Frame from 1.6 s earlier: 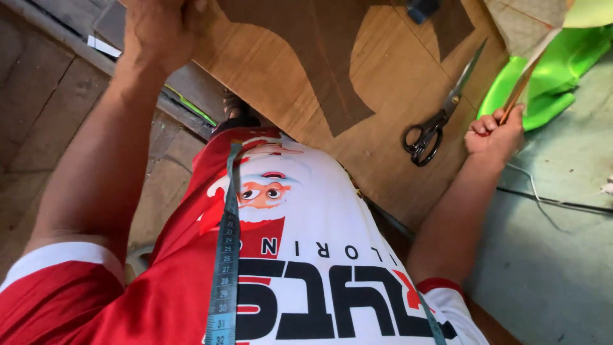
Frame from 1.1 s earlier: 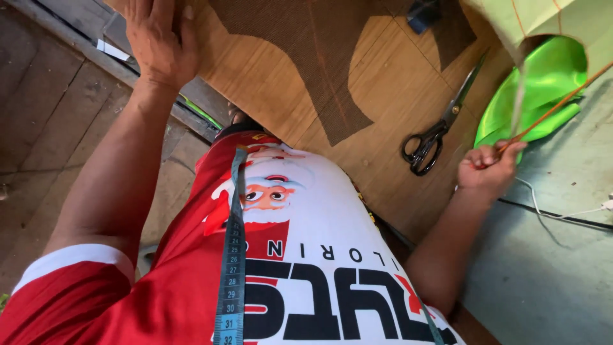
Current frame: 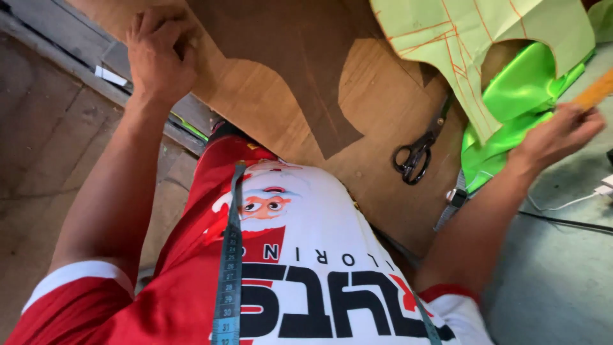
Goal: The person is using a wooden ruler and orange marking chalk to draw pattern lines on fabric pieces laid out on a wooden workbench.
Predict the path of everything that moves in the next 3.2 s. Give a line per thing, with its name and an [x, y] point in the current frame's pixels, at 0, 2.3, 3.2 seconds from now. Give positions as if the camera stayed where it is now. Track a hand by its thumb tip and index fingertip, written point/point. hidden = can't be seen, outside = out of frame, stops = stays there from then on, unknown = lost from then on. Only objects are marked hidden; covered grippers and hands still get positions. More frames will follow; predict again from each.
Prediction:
orange wooden ruler: [594, 94] [470, 45] [430, 96]
right hand: [576, 107]/[578, 111] [487, 27]/[485, 36] [387, 144]/[380, 145]

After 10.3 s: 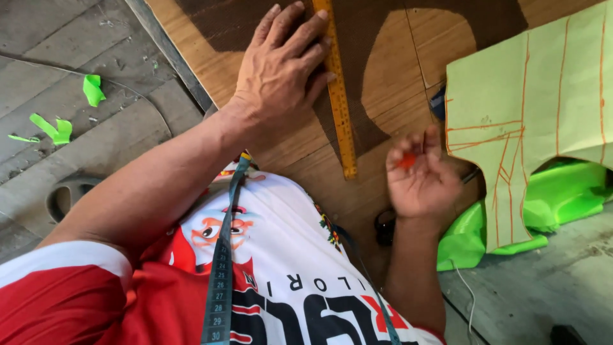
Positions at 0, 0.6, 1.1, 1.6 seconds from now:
orange wooden ruler: [335, 81] [335, 82] [329, 80] [325, 66]
orange marking chalk: [407, 161] [392, 102] [361, 80] [348, 79]
right hand: [422, 160]/[420, 138] [390, 103]/[392, 86] [364, 76]/[368, 67] [353, 76]/[359, 76]

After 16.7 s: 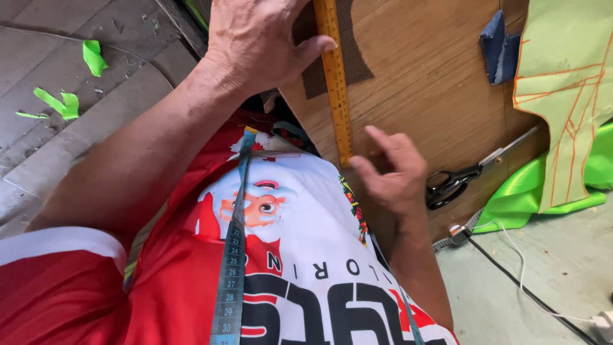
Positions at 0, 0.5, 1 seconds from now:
orange marking chalk: hidden [405, 76] outside
right hand: [359, 154]/[372, 129] [403, 77]/[410, 41] outside/[354, 18]

